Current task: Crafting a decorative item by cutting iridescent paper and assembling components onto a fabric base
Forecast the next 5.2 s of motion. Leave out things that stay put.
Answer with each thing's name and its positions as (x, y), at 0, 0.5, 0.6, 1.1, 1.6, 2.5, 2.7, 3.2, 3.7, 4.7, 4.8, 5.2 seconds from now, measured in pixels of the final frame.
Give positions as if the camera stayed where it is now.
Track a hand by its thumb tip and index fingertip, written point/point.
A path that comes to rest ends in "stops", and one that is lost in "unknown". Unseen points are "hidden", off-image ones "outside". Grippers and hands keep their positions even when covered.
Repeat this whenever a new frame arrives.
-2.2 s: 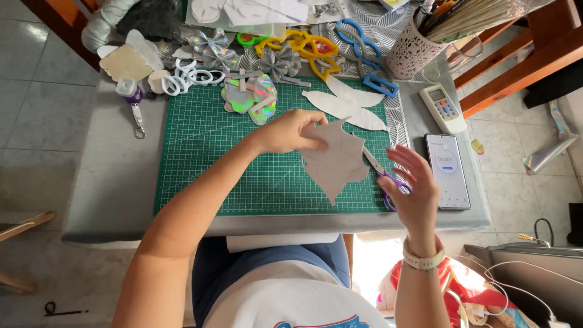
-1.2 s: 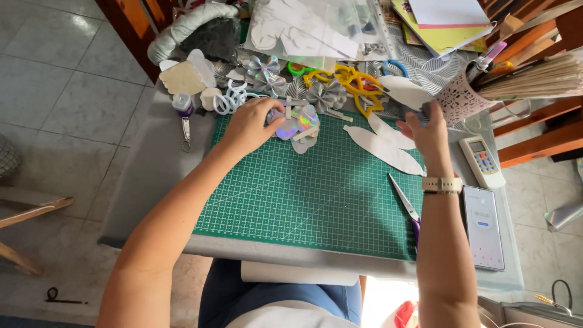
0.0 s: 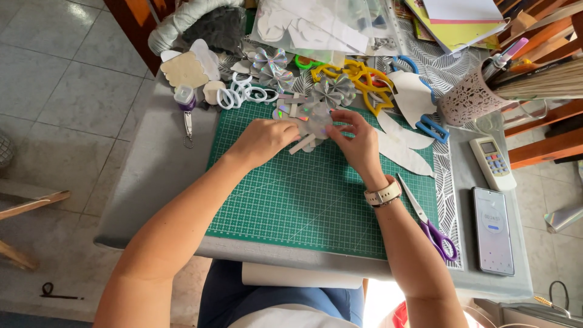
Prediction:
iridescent bow cutout with white back: (316, 122) (328, 115) (354, 107) (321, 145) (328, 164) (328, 159) (329, 160) (329, 162) (329, 155) (367, 147) (392, 125) (418, 93)
left hand: (297, 135)/(293, 131) (301, 138)/(297, 120) (299, 134)/(294, 115) (328, 157)/(321, 159) (336, 174)/(330, 178) (328, 167)/(320, 174) (329, 169)/(323, 174) (333, 168)/(326, 176) (320, 146)/(323, 169) (295, 132)/(303, 133) (286, 128)/(303, 121) (285, 120)/(294, 145)
right hand: (327, 127)/(335, 113) (350, 127)/(358, 112) (374, 123)/(381, 111) (338, 162)/(339, 153) (347, 150)/(337, 165) (336, 172)/(342, 146) (337, 164)/(343, 149) (357, 149)/(347, 151) (396, 140)/(363, 125) (375, 148)/(371, 140) (410, 127)/(404, 118) (413, 106)/(412, 97)

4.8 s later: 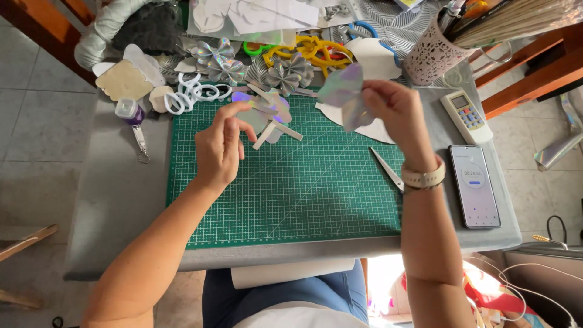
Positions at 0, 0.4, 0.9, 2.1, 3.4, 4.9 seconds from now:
iridescent bow cutout with white back: (347, 96) (375, 57) (373, 61) stops
iridescent scalloped bow cutout: (264, 112) (264, 112) (257, 115) (251, 114) (308, 189) (304, 190)
left hand: (229, 121)/(249, 110) (228, 112)/(249, 136) (253, 131)/(247, 114) (218, 97)/(219, 92) (290, 213)/(287, 198) unknown
right hand: (367, 95)/(360, 86) (373, 71)/(371, 61) (279, 115)/(277, 104) (287, 124)/(290, 112) (344, 193)/(315, 190) (350, 219)/(341, 212)

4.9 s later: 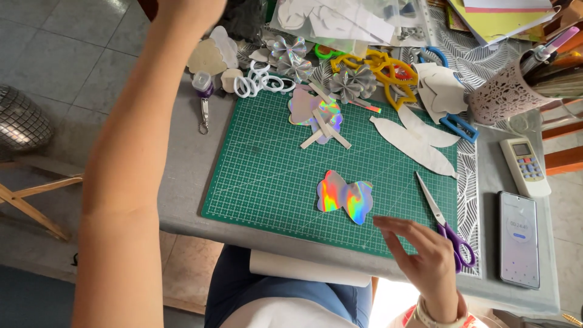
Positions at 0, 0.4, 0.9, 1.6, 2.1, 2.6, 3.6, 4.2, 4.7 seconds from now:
long gray thread skein: hidden (322, 108) (322, 136) (314, 158) (312, 109) (311, 124) (295, 107) (298, 115) (314, 133)
right hand: (384, 233)/(378, 223) (348, 156)/(381, 98) (352, 144)/(362, 115) (372, 136)/(374, 139) (353, 154)/(354, 151) (339, 157)/(344, 154) (347, 159)/(351, 142) (392, 123)/(401, 116) (435, 126)/(438, 120)

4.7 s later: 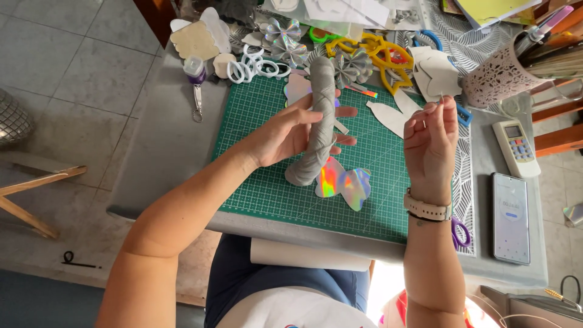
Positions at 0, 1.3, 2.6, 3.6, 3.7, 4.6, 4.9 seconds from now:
long gray thread skein: (322, 118) (277, 75) (253, 69) (326, 69) (319, 64) (290, 61) (308, 80)
left hand: (322, 116)/(344, 89) (275, 61)/(289, 63) (217, 34)/(249, 37) (318, 62)/(332, 57) (305, 56)/(318, 47) (298, 52)/(310, 40) (331, 112)/(323, 108)
right hand: (439, 110)/(441, 104) (463, 114)/(474, 109) (419, 112)/(425, 101) (371, 132)/(361, 157) (383, 133)/(370, 154) (382, 159)/(366, 183) (515, 126)/(514, 120)

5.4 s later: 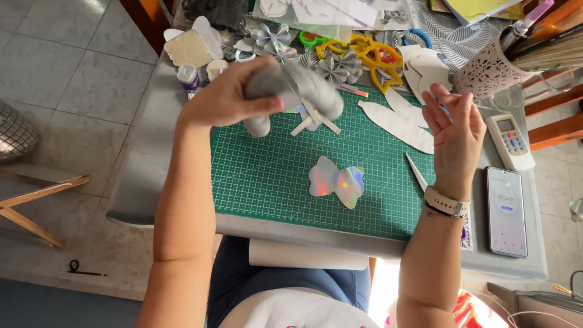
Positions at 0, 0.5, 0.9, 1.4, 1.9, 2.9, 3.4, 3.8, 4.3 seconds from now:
long gray thread skein: (283, 84) (274, 77) (286, 72) (304, 72) (297, 112) (245, 109) (249, 158) stops
left hand: (282, 106)/(285, 92) (280, 80)/(252, 91) (277, 69)/(291, 86) (301, 74)/(314, 78) (296, 115)/(306, 123) (248, 114)/(240, 113) (363, 135)/(350, 137) (237, 84)/(224, 91) (346, 133)/(344, 137)
right hand: (470, 96)/(445, 105) (464, 104)/(441, 112) (394, 116)/(414, 88) (332, 138)/(316, 141) (428, 102)/(404, 110) (424, 110)/(408, 125) (353, 132)/(358, 138) (402, 118)/(396, 128) (363, 133)/(363, 136)

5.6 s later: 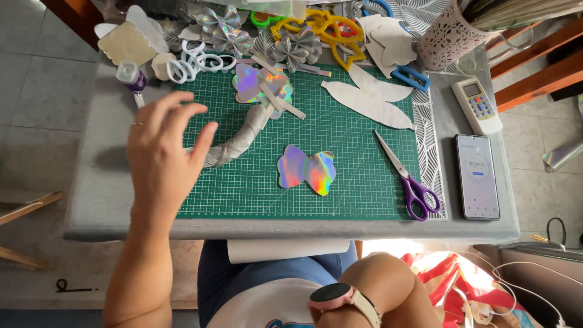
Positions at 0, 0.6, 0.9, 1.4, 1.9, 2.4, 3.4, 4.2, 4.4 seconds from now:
left hand: (213, 120)/(202, 111) (293, 176)/(295, 176) (297, 180)/(302, 174) (304, 181)/(301, 172) (304, 180)/(302, 173) (303, 176)/(302, 174) (301, 171)/(299, 175) (295, 163)/(296, 172) (292, 160)/(292, 173)
right hand: outside/(329, 324) (289, 235)/(285, 235) (312, 190)/(308, 165) (312, 184)/(312, 172) (313, 184)/(312, 173) (311, 181)/(312, 173) (317, 178)/(313, 169) (313, 173)/(312, 164) (313, 172)/(313, 163)

